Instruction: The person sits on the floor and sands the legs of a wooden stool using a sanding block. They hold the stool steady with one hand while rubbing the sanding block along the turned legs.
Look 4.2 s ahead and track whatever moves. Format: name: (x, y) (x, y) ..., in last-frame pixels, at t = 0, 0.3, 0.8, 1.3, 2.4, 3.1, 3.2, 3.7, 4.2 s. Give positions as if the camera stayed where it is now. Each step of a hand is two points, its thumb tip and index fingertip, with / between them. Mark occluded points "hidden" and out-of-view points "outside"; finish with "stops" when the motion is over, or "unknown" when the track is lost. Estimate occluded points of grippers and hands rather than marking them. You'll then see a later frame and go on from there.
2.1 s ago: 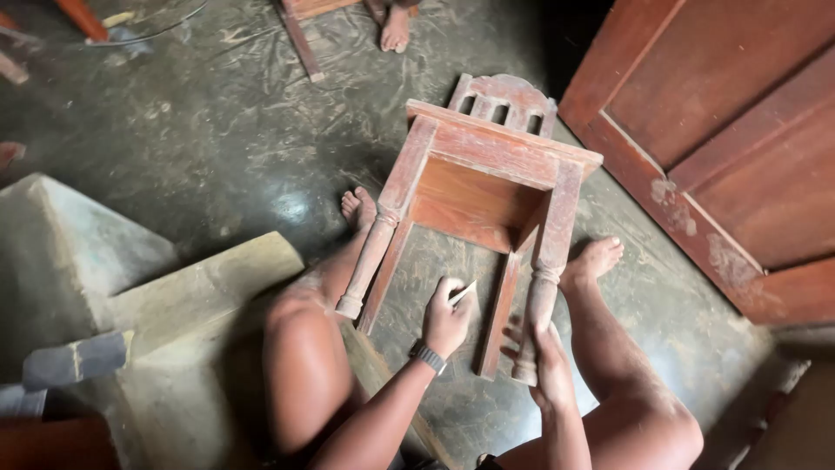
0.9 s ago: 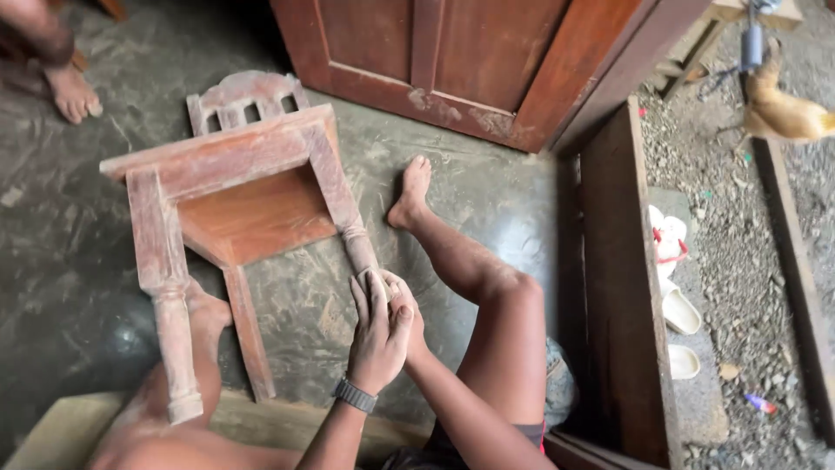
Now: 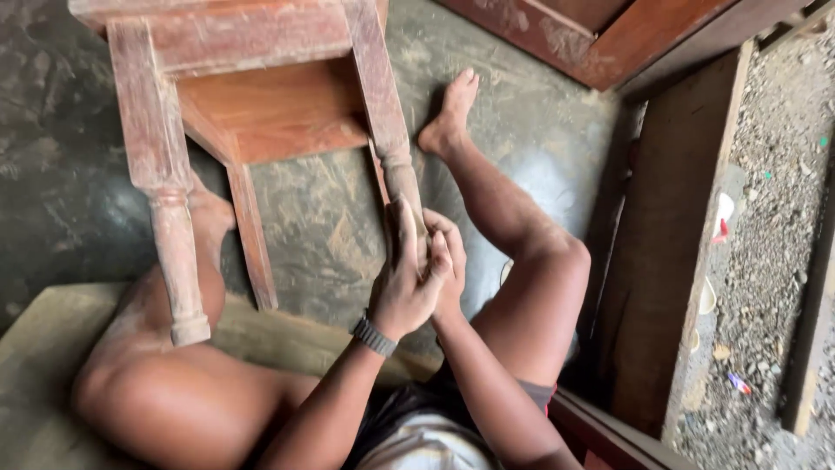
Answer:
folded piece of sandpaper: (417, 238) (409, 214) (406, 232) (404, 201) (392, 157) (392, 169) (391, 169) (392, 176) (401, 159)
left hand: (449, 249)/(406, 198) (433, 208)/(395, 161) (391, 207)/(409, 173) (418, 224)/(390, 171) (405, 161)/(404, 145) (399, 171)/(403, 173) (401, 169)/(407, 164) (398, 171)/(405, 169) (408, 158)/(405, 165)
right hand: (444, 233)/(430, 213) (436, 231)/(424, 213) (412, 222)/(422, 215) (433, 189)/(433, 186) (422, 236)/(434, 236) (421, 233)/(426, 220) (424, 236)/(426, 225) (430, 236)/(428, 234) (428, 234)/(424, 233)

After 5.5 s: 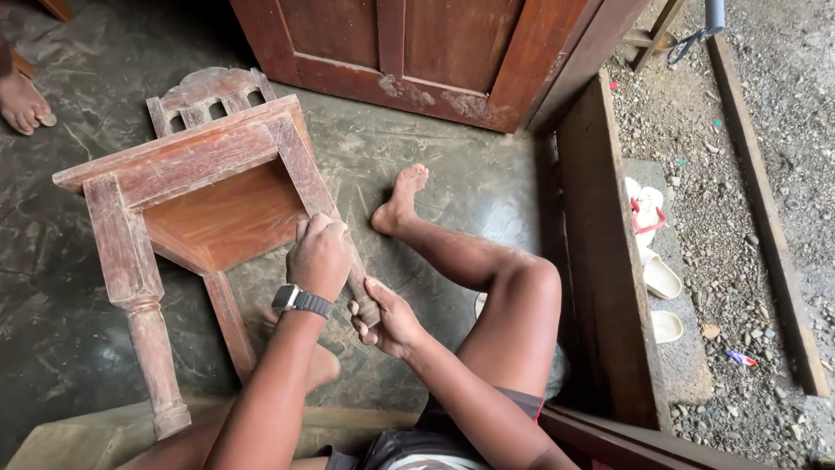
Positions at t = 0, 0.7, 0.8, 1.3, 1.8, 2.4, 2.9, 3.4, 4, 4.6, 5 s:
small reddish wooden stool with backrest: (219, 211) (218, 211) (223, 214) (210, 211) (238, 175) (235, 191) (221, 195) (234, 200) stops
folded piece of sandpaper: hidden hidden hidden hidden (332, 241) (337, 228) hidden hidden (345, 235) (359, 275) (356, 275)
left hand: (341, 240)/(344, 233) (338, 237)/(344, 227) (342, 236)/(345, 234) (336, 234)/(339, 243) (333, 240)/(344, 238) (333, 229)/(344, 229) (355, 235)/(350, 236) (368, 252)/(351, 246) (350, 241)/(354, 238) (358, 286)/(364, 264) (352, 278)/(363, 264)
right hand: (368, 283)/(352, 279) (370, 282)/(361, 293) (373, 283)/(363, 294) (367, 291)/(365, 301) (357, 299)/(356, 291) (363, 297)/(361, 272) (366, 299)/(366, 266) (369, 298)/(364, 267) (372, 304)/(358, 283) (380, 306)/(362, 291) (384, 349)/(374, 334)

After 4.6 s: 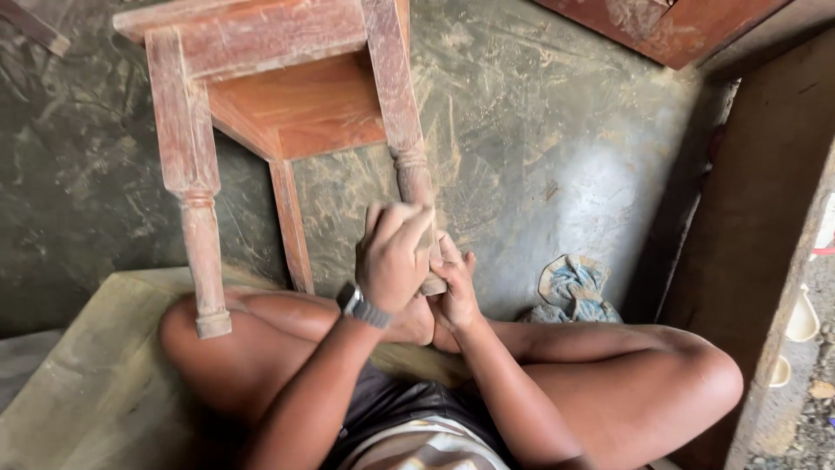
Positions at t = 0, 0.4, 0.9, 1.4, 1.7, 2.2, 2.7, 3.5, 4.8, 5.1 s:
folded piece of sandpaper: (423, 225) (419, 225) (429, 204) (438, 257) (439, 263) (439, 253) (442, 262) (431, 267) (480, 230) (439, 255)
left hand: (418, 236)/(432, 214) (414, 227)/(432, 214) (425, 212)/(424, 216) (432, 265)/(428, 251) (426, 259)/(423, 259) (432, 252)/(421, 257) (436, 263)/(421, 268) (442, 285)/(431, 235) (323, 264)/(389, 226) (407, 271)/(420, 257)
right hand: (437, 259)/(421, 235) (427, 298)/(422, 277) (415, 393)/(418, 385) (406, 360)/(416, 353) (432, 308)/(456, 254) (436, 298)/(443, 267) (432, 298)/(436, 275) (456, 275)/(437, 223) (488, 235)/(493, 192) (444, 250)/(440, 209)

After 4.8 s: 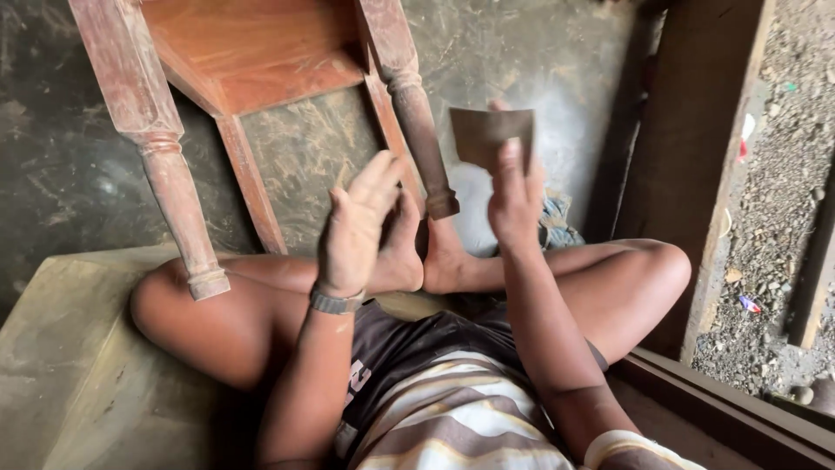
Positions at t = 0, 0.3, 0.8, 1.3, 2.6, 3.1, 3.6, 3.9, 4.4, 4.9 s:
folded piece of sandpaper: (489, 137) (445, 173) (406, 94) (404, 116) (414, 127) (416, 124) (419, 143) (402, 92) (407, 91) (398, 86)
left hand: (333, 189)/(389, 148) (410, 196)/(418, 184) (469, 236)/(480, 233) (423, 247)/(398, 205) (450, 247)/(429, 262) (450, 263)/(436, 272) (448, 268)/(429, 273) (446, 264)/(428, 272) (443, 257)/(429, 266) (130, 8)/outside
right hand: (500, 138)/(498, 97) (449, 168)/(442, 123) (392, 131)/(379, 78) (411, 134)/(406, 77) (416, 162)/(397, 127) (426, 157)/(407, 124) (422, 169)/(404, 131) (410, 122)/(391, 90) (417, 124)/(400, 90) (404, 122)/(386, 94)

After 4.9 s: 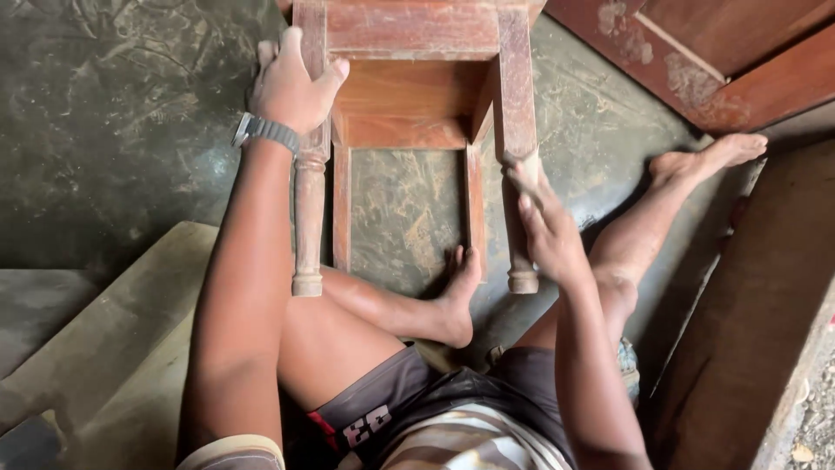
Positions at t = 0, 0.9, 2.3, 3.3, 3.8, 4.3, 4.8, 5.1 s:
folded piece of sandpaper: (524, 172) (522, 128) (528, 128) (529, 207) (530, 218) (534, 173) (546, 190) (541, 239)
left hand: (342, 66)/(302, 44) (338, 96)/(285, 43) (340, 87)/(284, 38) (330, 85)/(292, 55) (329, 86)/(291, 55) (327, 87)/(295, 65) (327, 83)/(297, 65) (328, 83)/(304, 77)
right hand: (522, 204)/(509, 174) (522, 152)/(515, 124) (533, 141)/(523, 115) (535, 231)/(518, 198) (534, 238)/(518, 208) (537, 195)/(527, 167) (563, 203)/(533, 178) (552, 250)/(526, 223)

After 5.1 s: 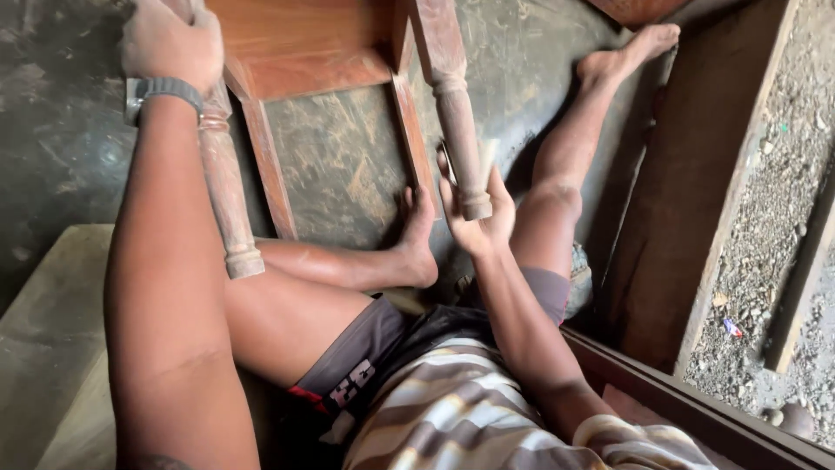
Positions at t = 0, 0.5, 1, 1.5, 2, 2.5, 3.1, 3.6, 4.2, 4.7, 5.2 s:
small reddish wooden stool with backrest: (311, 37) (312, 36) (309, 28) (308, 37) (305, 26) (306, 32) (304, 24) (307, 39) (305, 24) stops
folded piece of sandpaper: (480, 159) (472, 146) (478, 137) (458, 144) (452, 159) (458, 156) (455, 158) (458, 137) (460, 133) (454, 101) (458, 111)
left hand: (195, 13)/(162, 8) (196, 12)/(158, 2) (203, 17)/(181, 23) (203, 26)/(194, 44) (201, 20)/(178, 20) (200, 23)/(196, 40) (202, 24)/outside (203, 21)/(171, 17) (188, 10)/(144, 0) (189, 10)/(149, 6) (187, 5)/(138, 3)
right hand: (493, 168)/(462, 146) (482, 155)/(440, 139) (489, 158)/(447, 147) (464, 170)/(448, 142) (445, 169)/(430, 145) (458, 170)/(439, 142) (455, 164)/(446, 201) (463, 148)/(437, 141) (471, 143)/(442, 130) (467, 110)/(438, 110) (473, 119)/(443, 116)

